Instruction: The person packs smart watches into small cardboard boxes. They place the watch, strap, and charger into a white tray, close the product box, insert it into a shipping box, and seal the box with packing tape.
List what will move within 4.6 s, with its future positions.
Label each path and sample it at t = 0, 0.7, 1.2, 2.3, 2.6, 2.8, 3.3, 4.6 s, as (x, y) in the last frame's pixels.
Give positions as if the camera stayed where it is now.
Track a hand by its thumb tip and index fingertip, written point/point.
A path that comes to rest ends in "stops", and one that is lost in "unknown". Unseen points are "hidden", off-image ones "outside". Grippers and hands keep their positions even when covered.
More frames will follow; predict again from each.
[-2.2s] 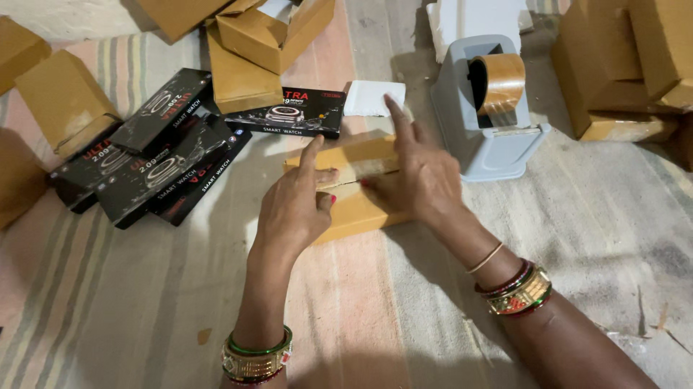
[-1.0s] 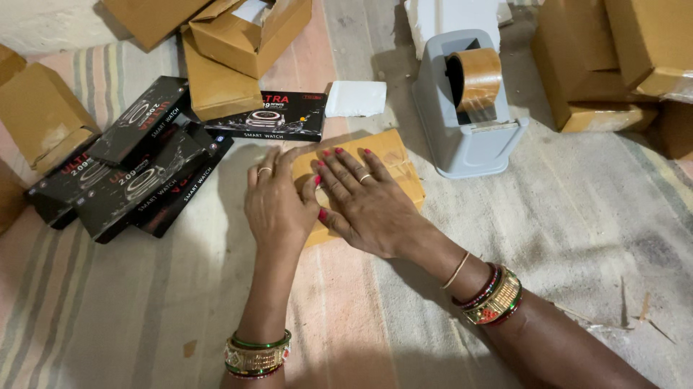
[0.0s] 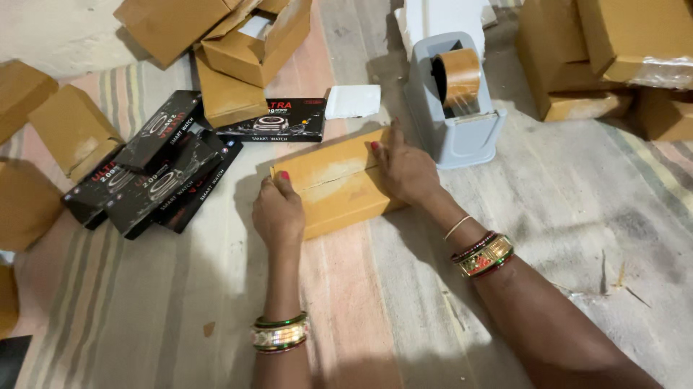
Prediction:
taped brown cardboard box: (338, 182) (346, 157) (375, 197) (366, 202) (366, 203) (366, 204) (367, 203) (338, 180)
left hand: (284, 175)/(280, 185) (237, 189)/(255, 191) (336, 189)/(313, 165) (336, 193)/(288, 171) (323, 192)/(284, 169) (312, 193)/(283, 174) (305, 201)/(302, 204) (301, 190)/(270, 182)
right hand: (376, 145)/(402, 119) (430, 163)/(431, 111) (361, 222)/(352, 174) (403, 178)/(424, 140) (412, 167)/(421, 142) (417, 163)/(420, 144) (422, 157)/(421, 148) (362, 189)/(358, 163)

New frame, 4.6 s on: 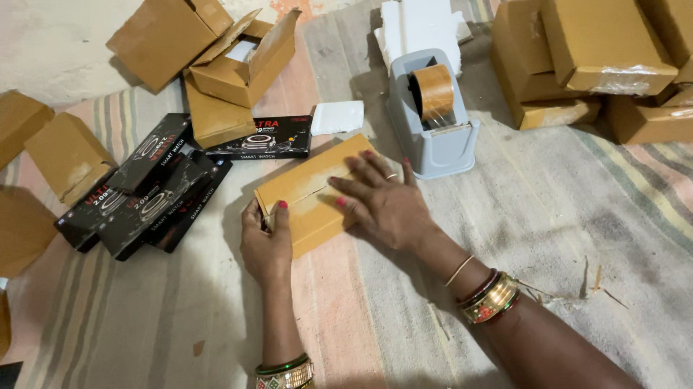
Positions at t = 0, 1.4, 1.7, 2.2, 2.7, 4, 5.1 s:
taped brown cardboard box: (319, 194) (633, 22) (599, 30) stops
black smart watch box lid: (261, 138) (261, 138) (261, 138) (256, 136) (333, 185) (353, 165) (350, 167)
white plastic tray: hidden hidden hidden hidden hidden (291, 210) (220, 216)
left hand: (284, 206)/(254, 199) (282, 208)/(277, 199) (287, 207)/(282, 197) (269, 138)/(277, 155) (330, 199)/(335, 209) (294, 198)/(297, 184) (204, 232)/(224, 183)
right hand: (340, 203)/(338, 177) (630, 64)/(669, 8) (441, 133)/(434, 107) (354, 230)/(347, 216) (357, 204)/(361, 159) (361, 190)/(370, 150) (344, 228)/(362, 220)

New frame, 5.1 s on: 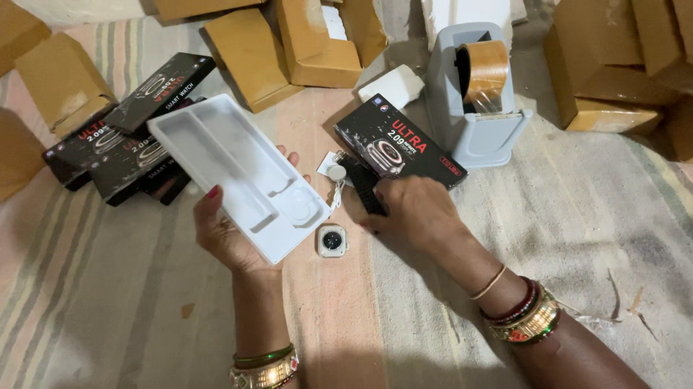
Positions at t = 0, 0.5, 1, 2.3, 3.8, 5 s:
white plastic tray: (238, 176) (298, 177) (328, 184) (329, 183) (263, 178) (249, 181)
black ribbed watch strap: (363, 184) (349, 129) (315, 182) (313, 182) hidden hidden
black watch strap with buckle: hidden hidden hidden (343, 159) (278, 185) (278, 185)
left hand: (220, 191)/(246, 140) (268, 181)/(296, 147) (282, 176)/(320, 165) (284, 170)/(341, 161) (208, 181)/(250, 143) (190, 187)/(232, 141)
right hand: (367, 210)/(387, 205) (379, 167)/(369, 154) (345, 197)/(340, 184) (370, 164)/(366, 162) (350, 211)/(346, 191) (326, 264)/(306, 246)

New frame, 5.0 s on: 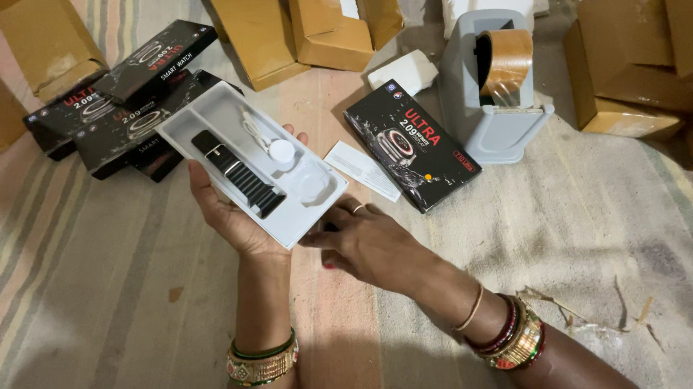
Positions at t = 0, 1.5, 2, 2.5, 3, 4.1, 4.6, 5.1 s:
black smart watch box lid: (412, 144) (412, 144) (412, 144) (412, 144) (412, 144) (412, 144) (394, 134) (326, 164)
white plastic tray: (251, 164) (294, 168) (302, 169) (292, 166) (265, 165) (326, 173) (296, 173) (297, 189)
smart watch body: (327, 227) (433, 178) (401, 162) (359, 189) (346, 188) (346, 188) (346, 188) hidden
white paper leaflet: (362, 171) (362, 171) (362, 171) (362, 171) (363, 167) (329, 155) (294, 166) hidden
left hand: (187, 167)/(234, 119) (237, 158)/(287, 120) (246, 156)/(294, 124) (244, 163)/(293, 121) (212, 168)/(252, 130) (280, 163)/(317, 141) (240, 168)/(282, 128) (266, 165)/(299, 140)
right hand: (328, 257)/(307, 237) (403, 162)/(409, 160) (398, 154)/(398, 146) (361, 189)/(374, 177) (379, 185)/(377, 167) (339, 188)/(342, 178) (386, 198)/(416, 126) (332, 223)/(351, 145)

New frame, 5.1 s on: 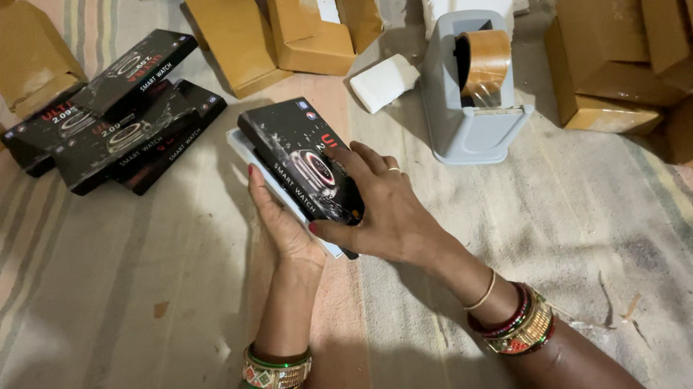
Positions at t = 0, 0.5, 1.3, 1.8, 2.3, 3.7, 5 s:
black smart watch box lid: (309, 173) (309, 175) (414, 67) (496, 24) (499, 49) (398, 72) (370, 183)
brown cardboard box with flaps: (322, 29) (322, 29) (322, 29) (330, 25) (364, 218) (423, 235) (414, 225)
left hand: (251, 174)/(285, 147) (261, 171)/(295, 150) (332, 104)/(269, 83) (278, 38)/(274, 47) (301, 174)/(282, 144) (372, 240)/(363, 191) (303, 238)/(290, 206)
right hand: (319, 230)/(336, 150) (320, 239)/(333, 149) (430, 111)/(408, 107) (497, 75)/(477, 64) (518, 71)/(503, 12) (434, 118)/(406, 84) (410, 176)/(374, 135)

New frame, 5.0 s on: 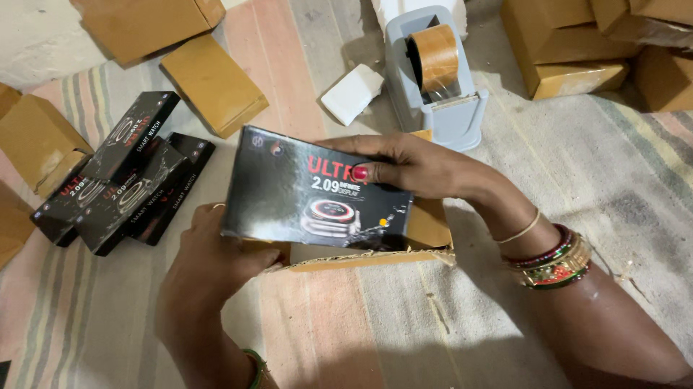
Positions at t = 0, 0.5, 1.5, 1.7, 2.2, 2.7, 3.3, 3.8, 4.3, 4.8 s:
black smart watch box lid: (322, 192) (331, 202) (329, 224) (362, 224) (366, 223) (374, 228) (384, 226) (333, 198) stops
brown cardboard box with flaps: (363, 221) (359, 234) (357, 219) (367, 215) (367, 212) (374, 217) (378, 213) (338, 195) (338, 203) (339, 207)
left hand: (281, 251)/(267, 225) (252, 209)/(268, 211) (268, 221)/(272, 221) (277, 217)/(271, 239) (283, 223)/(273, 231) (288, 243)/(286, 251) (303, 234)/(303, 196) (279, 197)/(240, 149) (298, 249)/(267, 185) (289, 227)/(265, 194)
right hand: (362, 177)/(323, 148) (362, 164)/(341, 163) (381, 177)/(411, 156) (411, 163)/(431, 148) (422, 174)/(415, 148) (432, 162)/(410, 143) (429, 173)/(415, 146) (363, 170)/(367, 158) (409, 243)/(363, 174) (402, 181)/(399, 142)

